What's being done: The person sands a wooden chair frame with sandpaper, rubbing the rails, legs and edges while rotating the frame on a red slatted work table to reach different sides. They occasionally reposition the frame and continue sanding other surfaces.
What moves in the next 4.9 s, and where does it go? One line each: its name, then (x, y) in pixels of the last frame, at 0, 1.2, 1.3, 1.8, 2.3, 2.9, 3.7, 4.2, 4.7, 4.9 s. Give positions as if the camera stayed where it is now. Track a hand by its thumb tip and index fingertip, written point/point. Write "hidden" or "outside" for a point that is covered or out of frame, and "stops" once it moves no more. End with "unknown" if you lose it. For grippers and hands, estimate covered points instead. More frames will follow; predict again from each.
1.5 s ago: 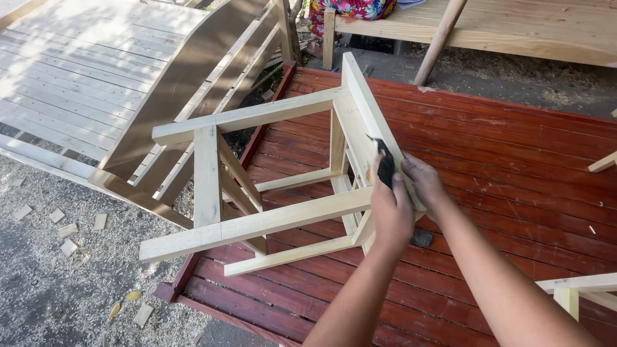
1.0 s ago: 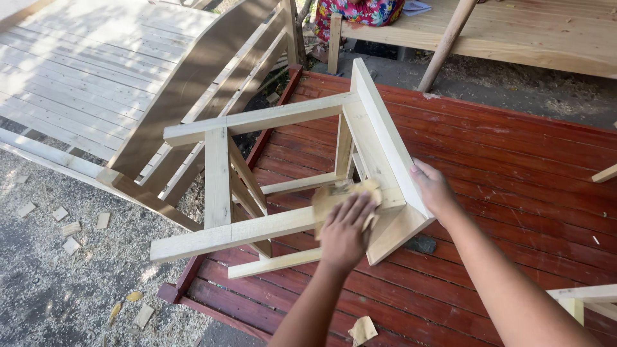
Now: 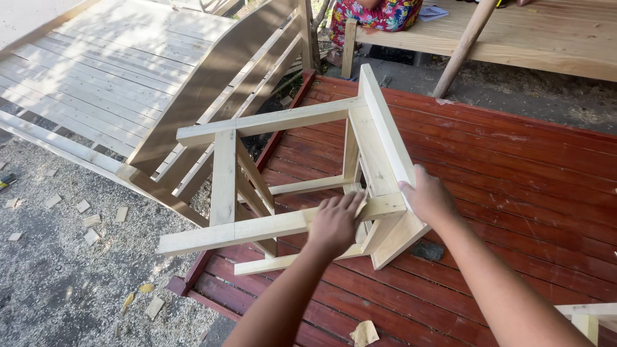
unpainted wooden chair frame: (323, 178) (320, 181) (320, 180) (320, 180) (319, 179) (322, 181) (331, 179) (340, 170) (347, 167) (351, 168)
folded tan and black sandpaper sheet: (355, 204) (302, 207) (318, 203) (345, 202) (306, 210) (364, 204) (273, 222) (327, 215) (230, 231) (328, 216)
left hand: (360, 214)/(360, 188) (334, 215)/(345, 205) (341, 213)/(349, 204) (355, 210)/(352, 205) (340, 217)/(338, 188) (388, 225)/(396, 202) (298, 240)/(307, 225) (364, 225)/(367, 208) (265, 234)/(272, 220) (361, 230)/(367, 213)
right hand: (399, 182)/(411, 173) (399, 183)/(411, 177) (398, 183)/(411, 178) (398, 180)/(409, 174) (396, 179)/(408, 176) (402, 184)/(412, 177) (418, 182)/(433, 174) (369, 194)/(375, 183) (364, 213)/(379, 186) (368, 212)/(382, 183)

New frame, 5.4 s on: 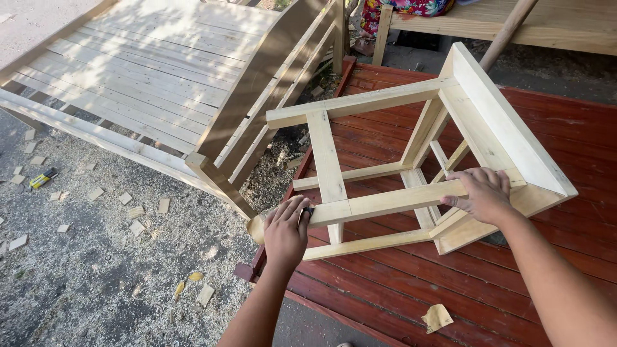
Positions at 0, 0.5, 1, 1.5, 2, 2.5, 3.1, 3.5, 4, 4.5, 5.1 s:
unpainted wooden chair frame: (407, 156) (403, 155) (401, 157) (400, 157) (391, 159) (385, 160) (383, 163) (378, 165) (390, 168) (400, 183) (403, 168)
folded tan and black sandpaper sheet: (273, 222) (273, 220) (274, 221) (352, 207) (315, 216) (403, 197) (382, 199) (347, 211) (285, 185) (319, 158) (316, 139)
left hand: (306, 208)/(305, 196) (299, 192)/(295, 184) (303, 194)/(302, 212) (386, 212)/(374, 179) (327, 231)/(357, 216) (425, 215)/(450, 189) (411, 218)/(420, 200) (370, 225)/(390, 217) (323, 183)/(323, 159) (334, 178)/(338, 170) (340, 155)/(344, 152)
right hand: (429, 199)/(440, 170) (424, 198)/(436, 172) (423, 203)/(435, 176) (427, 193)/(429, 176) (438, 194)/(433, 179) (442, 188)/(430, 175) (441, 180)/(424, 168) (444, 170)/(434, 159) (450, 176)/(443, 144) (474, 179)/(466, 148) (364, 212)/(369, 225)

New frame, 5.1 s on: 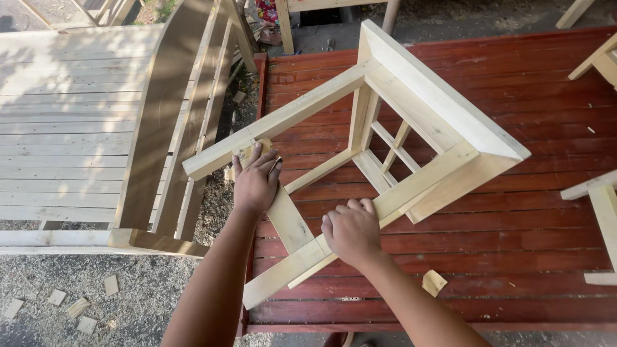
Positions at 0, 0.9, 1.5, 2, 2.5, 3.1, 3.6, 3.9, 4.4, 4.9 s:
unpainted wooden chair frame: (347, 159) (380, 169) (390, 177) (391, 176) (397, 176) stops
folded tan and black sandpaper sheet: (251, 159) (302, 239) (315, 239) (327, 245) (323, 250) (313, 226) (314, 246) (289, 180) (283, 198) (278, 187)
left hand: (281, 167)/(284, 161) (341, 260)/(345, 244) (354, 263)/(359, 246) (368, 269)/(366, 260) (355, 270)/(368, 248) (341, 245)/(352, 225) (342, 261)/(352, 239) (315, 196)/(317, 181) (318, 208)/(318, 192) (306, 201)/(310, 184)
right hand: (326, 217)/(335, 226) (358, 239)/(364, 248) (375, 234)/(380, 245) (379, 236)/(383, 246) (382, 234)/(386, 245) (380, 230)/(385, 241) (378, 230)/(384, 238) (380, 233)/(386, 241) (380, 226)/(385, 236) (379, 231)/(384, 240)

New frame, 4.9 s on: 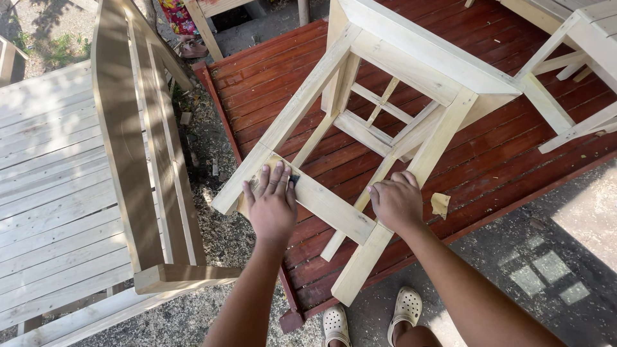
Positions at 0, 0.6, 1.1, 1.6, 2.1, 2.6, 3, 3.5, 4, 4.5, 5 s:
unpainted wooden chair frame: (364, 130) (366, 131) (366, 133) (363, 128) (355, 121) (362, 131) (363, 130) (362, 132) (356, 135) (344, 139) (333, 146)
folded tan and black sandpaper sheet: (265, 183) (270, 188) (258, 181) (267, 164) (248, 154) (219, 170) (238, 178) (274, 135) (290, 109) (251, 145) (276, 118)
left hand: (297, 185)/(293, 170) (303, 182)/(296, 168) (291, 174)/(287, 161) (297, 171)/(295, 156) (258, 150)/(254, 152) (255, 165)/(254, 144) (240, 173)/(247, 154) (274, 129)/(274, 112) (292, 104)/(291, 91) (253, 146)/(252, 130) (280, 114)/(279, 101)
right hand: (370, 187)/(376, 193) (371, 190)/(377, 196) (372, 186)/(378, 193) (366, 173)/(375, 184) (304, 168)/(324, 161) (297, 180)/(300, 145) (302, 181)/(301, 152) (300, 186)/(300, 158) (284, 195)/(285, 175) (262, 201)/(267, 174) (322, 110)/(308, 80)

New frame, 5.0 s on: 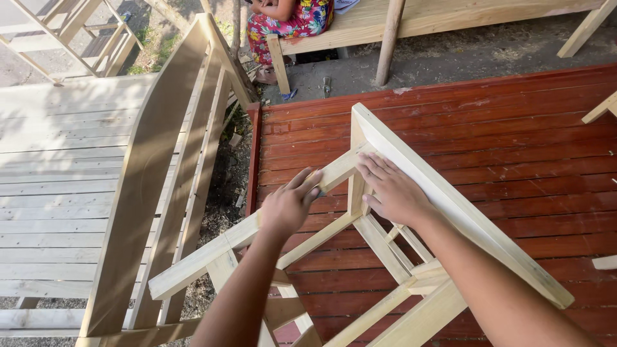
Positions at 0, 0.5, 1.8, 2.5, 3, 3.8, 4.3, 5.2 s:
folded tan and black sandpaper sheet: (310, 191) (325, 173) (301, 196) (304, 184) (306, 190) (302, 187) stops
left hand: (316, 190)/(320, 173) (350, 166)/(355, 153) (342, 181)/(339, 163) (331, 172)/(330, 166) (340, 181)/(336, 166) (331, 180)/(332, 169) stops
right hand: (364, 197)/(359, 161) (377, 192)/(366, 151) (371, 198)/(359, 154) (374, 194)/(360, 153) (372, 196)/(361, 153) (372, 192)/(361, 152) (374, 194)/(358, 154) (372, 189)/(358, 151)

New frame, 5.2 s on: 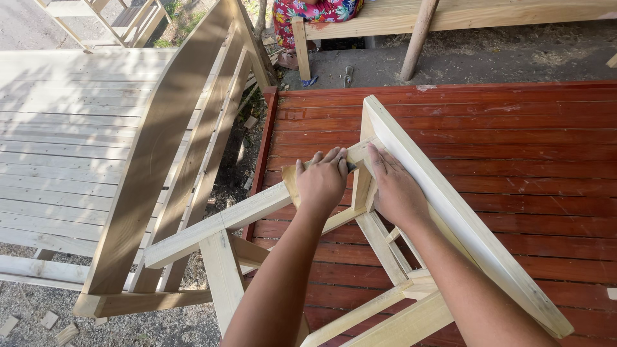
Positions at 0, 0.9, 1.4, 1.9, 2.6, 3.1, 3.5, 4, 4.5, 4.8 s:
folded tan and black sandpaper sheet: (308, 176) (299, 190) (303, 184) (294, 198) (310, 180) (294, 186) (294, 188) (297, 187) (288, 192) (285, 191)
left hand: (340, 167)/(341, 157) (336, 175)/(331, 159) (338, 176)/(333, 161) (331, 187)/(329, 174) (341, 170)/(343, 160) (320, 176)/(319, 168) (321, 182)/(319, 169) (326, 180)/(322, 165) (321, 180)/(316, 164) (315, 184)/(311, 171)
right hand: (383, 185)/(373, 144) (382, 187)/(360, 159) (382, 188)/(361, 157) (384, 187)/(362, 155) (387, 185)/(368, 154) (388, 188)/(368, 154) (385, 190)/(368, 155) (389, 187)/(369, 154) stops

